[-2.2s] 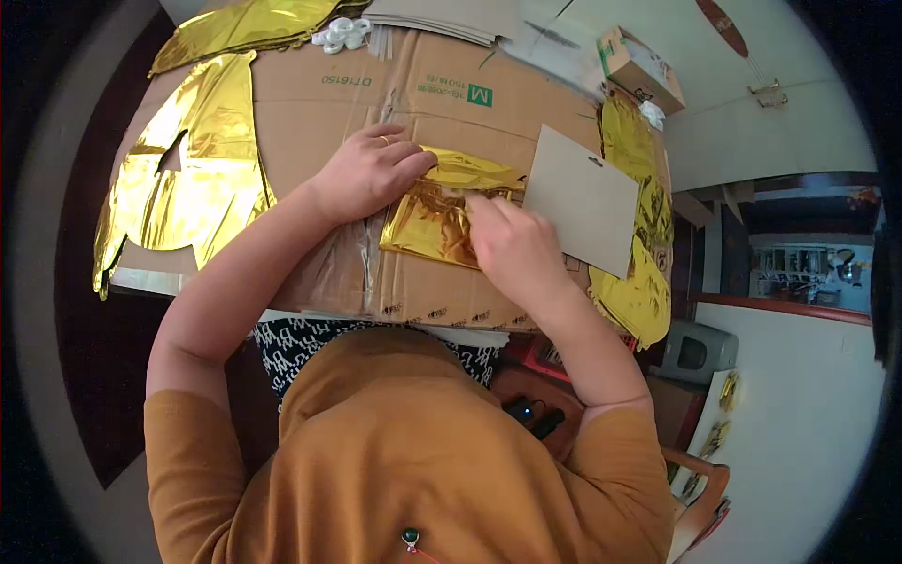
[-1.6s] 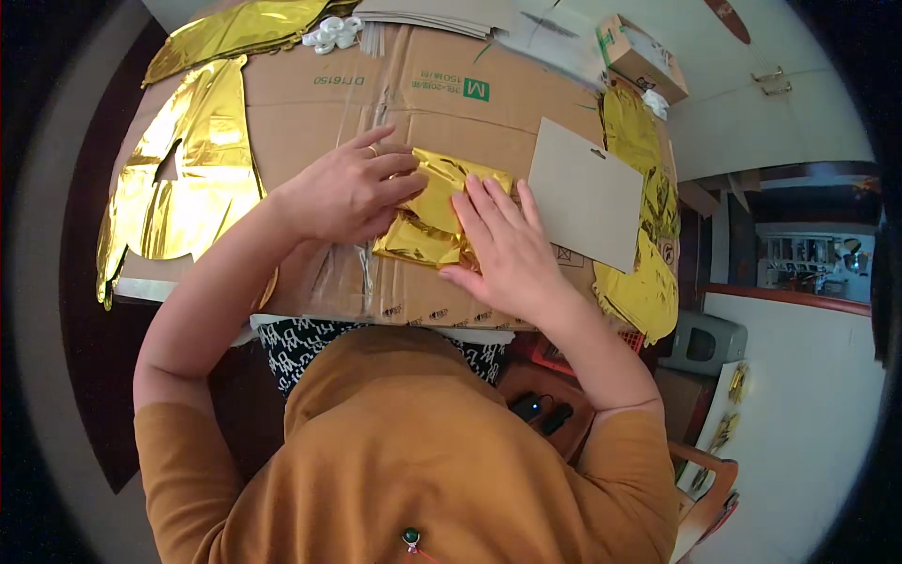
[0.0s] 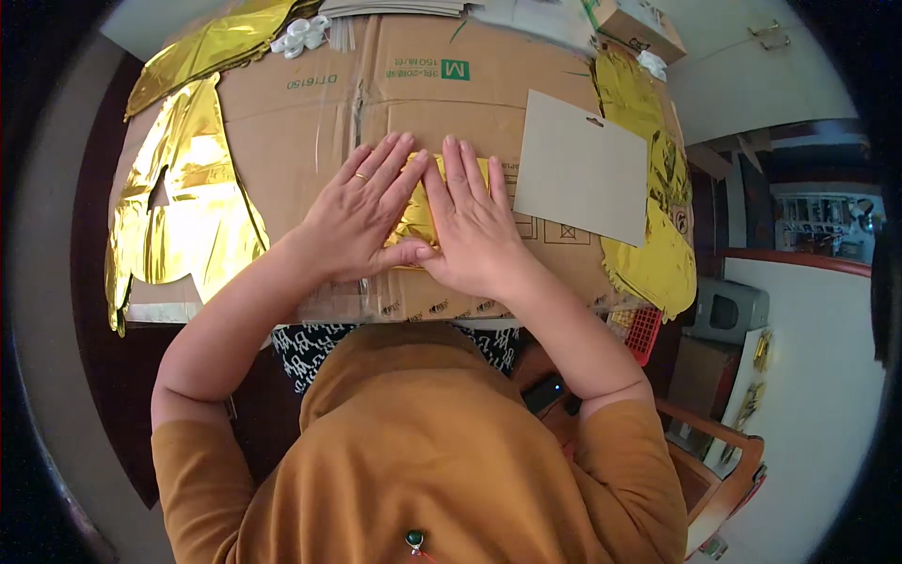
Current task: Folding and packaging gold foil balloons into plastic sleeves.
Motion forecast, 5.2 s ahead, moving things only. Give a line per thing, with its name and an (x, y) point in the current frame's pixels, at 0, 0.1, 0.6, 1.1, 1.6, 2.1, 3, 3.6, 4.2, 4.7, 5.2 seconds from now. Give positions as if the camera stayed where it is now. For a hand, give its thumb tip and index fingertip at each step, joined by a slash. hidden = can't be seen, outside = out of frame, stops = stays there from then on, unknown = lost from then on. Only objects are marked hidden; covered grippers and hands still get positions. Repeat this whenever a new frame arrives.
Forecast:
folded gold foil balloon: (427, 211) (427, 211) (427, 211) (427, 211) (425, 220) (447, 298) (634, 180) (500, 209) (482, 206) (462, 213) (440, 222)
grey cardboard backing card: (582, 166) (582, 166) (582, 166) (582, 166) (582, 166) (582, 166) (583, 172) (456, 203) stops
left hand: (427, 252)/(418, 154) (425, 254)/(416, 155) (453, 248)/(421, 150) (435, 267)/(409, 168) (414, 182)/(391, 129) (401, 256)/(381, 229) (534, 208)/(556, 180) (421, 242)/(411, 190) (449, 222)/(455, 157) (452, 251)/(439, 161) (425, 248)/(399, 140)
right hand: (406, 246)/(433, 156) (410, 251)/(436, 158) (420, 245)/(428, 161) (423, 269)/(454, 179) (438, 283)/(452, 178) (480, 334)/(464, 266) (659, 181)/(637, 168) (514, 221)/(498, 201) (487, 240)/(458, 231) (486, 196)/(507, 144) unknown

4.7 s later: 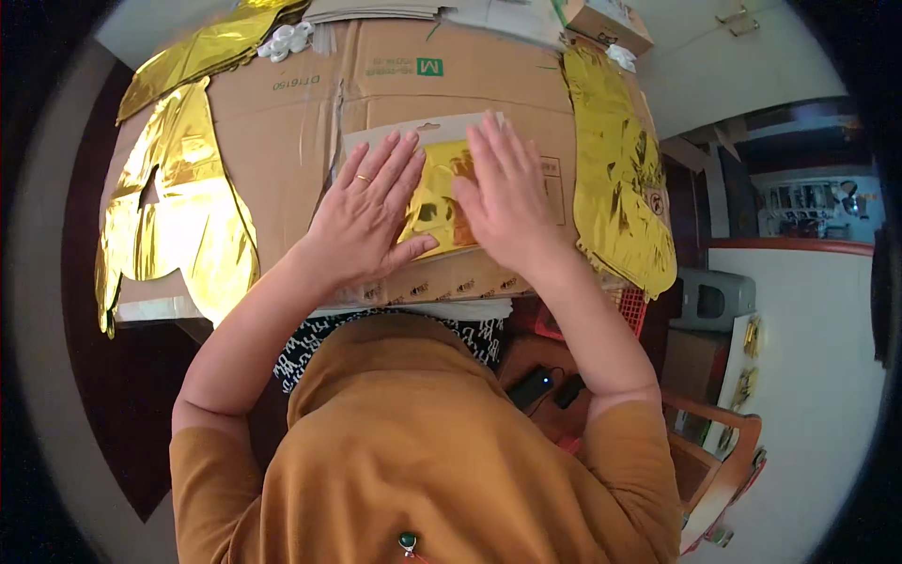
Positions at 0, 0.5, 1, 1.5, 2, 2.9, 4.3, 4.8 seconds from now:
folded gold foil balloon: (437, 197) (416, 206) (435, 196) (435, 196) (435, 196) (435, 196) (435, 196) (497, 296)
grey cardboard backing card: (427, 193) (427, 193) (427, 193) (427, 193) (427, 193) (427, 193) (427, 193) (494, 273)
clear plastic sleeve: hidden hidden hidden hidden (497, 11) (453, 70) (394, 109) (401, 117)
left hand: (430, 236)/(414, 152) (403, 234)/(376, 133) (456, 220)/(418, 138) (437, 224)/(395, 150) (444, 233)/(402, 154) (447, 65)/(430, 37) (372, 134)/(369, 129) (377, 180)/(385, 163)

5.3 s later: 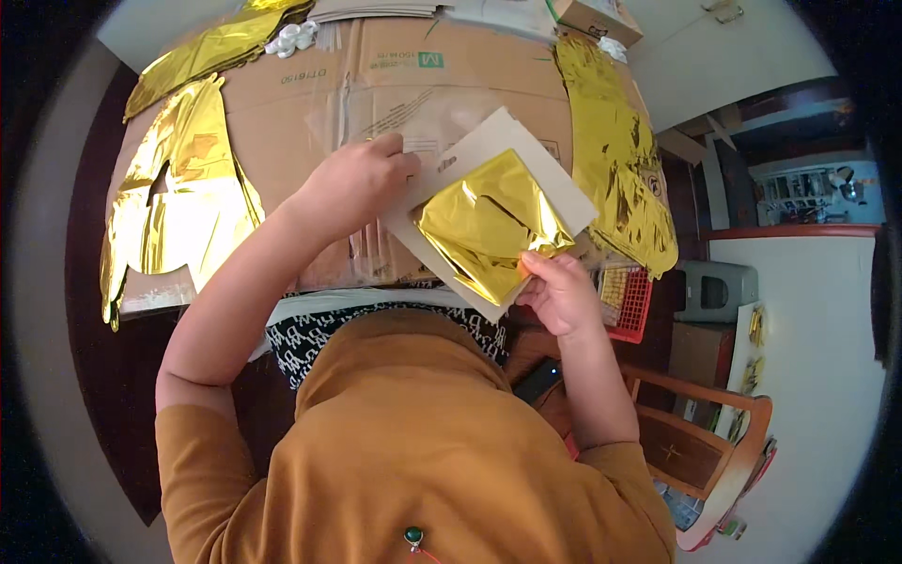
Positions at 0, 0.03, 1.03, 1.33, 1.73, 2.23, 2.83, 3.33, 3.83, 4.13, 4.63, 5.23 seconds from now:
folded gold foil balloon: (490, 223) (490, 224) (418, 217) (415, 216) (404, 246) (399, 287) (406, 281) (421, 257) (420, 231) (425, 221) (431, 197) (429, 184)
grey cardboard backing card: (488, 213) (487, 214) (428, 207) (418, 223) (401, 244) (396, 291) (406, 296) (418, 260) (418, 237) (419, 222) (427, 196) (427, 184)
clear plastic sleeve: (402, 141) (400, 142) (379, 167) (365, 200) (371, 217) (390, 274) (406, 278) (418, 258) (420, 242) (421, 229) (427, 202) (428, 195)
left hand: (397, 181)/(409, 165) (398, 182)/(409, 166) (349, 215)/(356, 201) (386, 280)/(392, 244) (261, 213)/(340, 194) (302, 275)/(330, 271) (349, 389)/(314, 281) (350, 339)/(314, 258) (358, 331)/(333, 260) (361, 312)/(341, 251) (365, 272)/(365, 236) (378, 251)/(376, 239)
right hand: (525, 250)/(514, 258) (522, 251)/(511, 257) (452, 250)/(439, 266) (447, 251)/(434, 264) (444, 274)/(432, 281) (498, 278)/(469, 254) (497, 352)/(478, 305) (494, 305)/(482, 303) (492, 305)/(473, 302) (492, 287)/(482, 294) (500, 290)/(518, 290) (381, 306)/(401, 236)

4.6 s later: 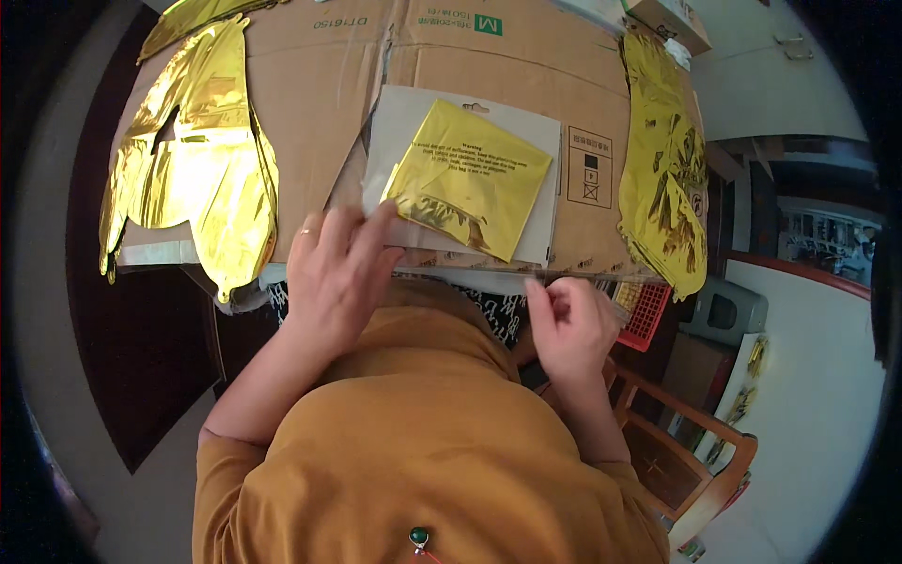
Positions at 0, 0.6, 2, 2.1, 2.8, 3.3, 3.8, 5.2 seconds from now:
folded gold foil balloon: (468, 178) (467, 161) (457, 167) (457, 165) (457, 165) (457, 165) (460, 167) (451, 162)
grey cardboard backing card: (462, 175) (464, 160) (459, 158) (459, 156) (459, 156) (459, 156) (465, 156) (458, 151)
clear plastic sleeve: (461, 180) (463, 172) (459, 167) (460, 164) (460, 164) (460, 164) (464, 166) (457, 160)
thin clear straw: hidden hidden hidden hidden outside outside (508, 258) hidden
left hand: (383, 249)/(388, 211) (399, 228)/(400, 216) (404, 247)/(416, 225) (422, 254)/(442, 225) (452, 255)/(485, 226) (445, 255)/(468, 229) (444, 238)/(453, 222) (483, 249)/(523, 240)
right hand: (525, 289)/(543, 293) (394, 286)/(428, 215) (460, 301)/(467, 261) (490, 300)/(499, 263) outside (423, 5)/(436, 16) (528, 272)/(536, 266) (541, 261)/(553, 240)

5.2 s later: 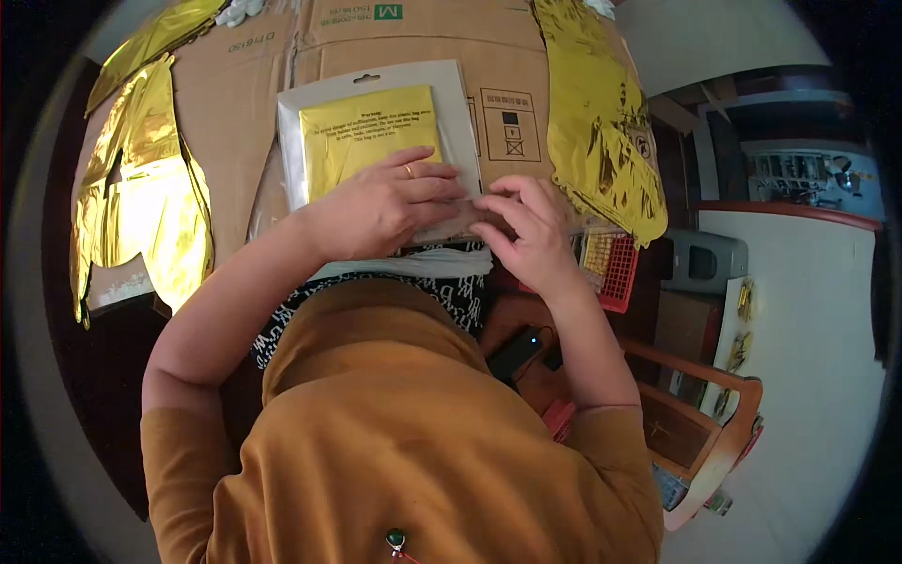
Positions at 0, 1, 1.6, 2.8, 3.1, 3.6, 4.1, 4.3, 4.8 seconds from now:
folded gold foil balloon: (371, 148) (373, 167) (369, 174) (370, 176) (372, 172) (368, 179) (544, 295) (608, 285) hidden
grey cardboard backing card: (378, 137) (377, 156) (371, 163) (373, 162) (373, 157) (370, 165) (548, 291) (610, 282) hidden
clear plastic sleeve: (378, 145) (378, 164) (371, 169) (373, 165) (373, 160) (369, 168) (548, 293) (610, 282) hidden
left hand: (415, 227)/(454, 210) (423, 267)/(451, 247) (194, 387)/(181, 389) (303, 254)/(283, 253) (286, 251)/(268, 207) (327, 243)/(353, 190) (431, 328)/(475, 333) (363, 278)/(385, 264) (213, 304)/(197, 268)
right hand: (479, 229)/(486, 204) (460, 272)/(477, 261) (457, 273)/(461, 243) (454, 222)/(472, 218) (457, 211)/(501, 194) (417, 187)/(451, 119) (610, 294)/(600, 273) (636, 275)/(632, 271) (559, 248)/(562, 239)

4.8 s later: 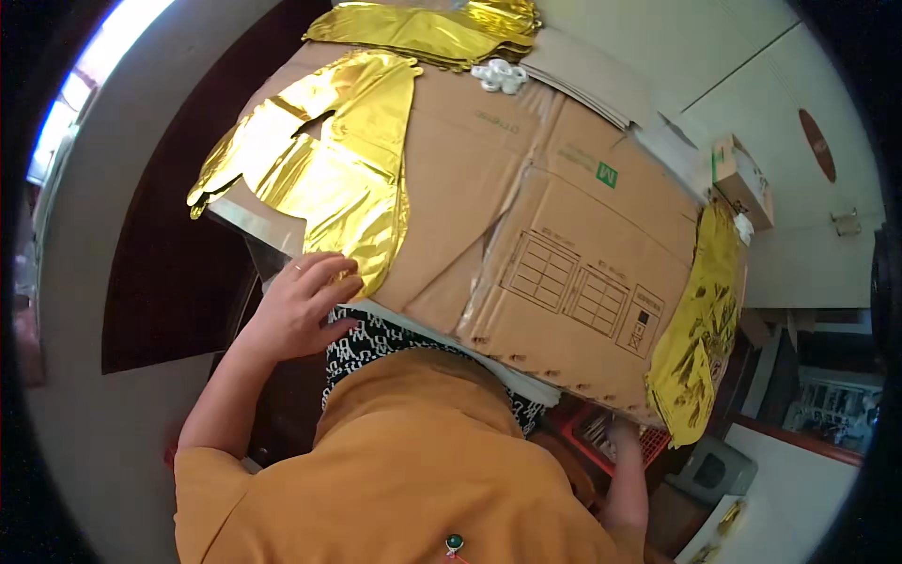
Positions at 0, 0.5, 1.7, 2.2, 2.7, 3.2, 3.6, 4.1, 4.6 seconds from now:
gold foil letter A balloon: (324, 155) (329, 150) (93, 118) (465, 186) (554, 238) (560, 233) (555, 240) (557, 250) (572, 247)
long gold foil letter balloon: (700, 321) (700, 321) (700, 321) (700, 321) (700, 321) (700, 321) (700, 321) (700, 321) (681, 309)
left hand: (348, 312)/(360, 279) (334, 259)/(332, 243) (65, 145)/(76, 132) (558, 315)/(559, 306) (299, 144)/(286, 116) (213, 134)/(210, 112) (306, 164)/(307, 118) (358, 168)/(366, 117) (470, 263)/(496, 216)
right hand: (607, 411)/(613, 404) (506, 362)/(505, 354) (360, 157)/(373, 107) (571, 197)/(552, 189) (642, 224)/(651, 217) (620, 251)/(628, 224) (616, 252)/(626, 225) (650, 252)/(658, 239) (709, 250)/(710, 261)

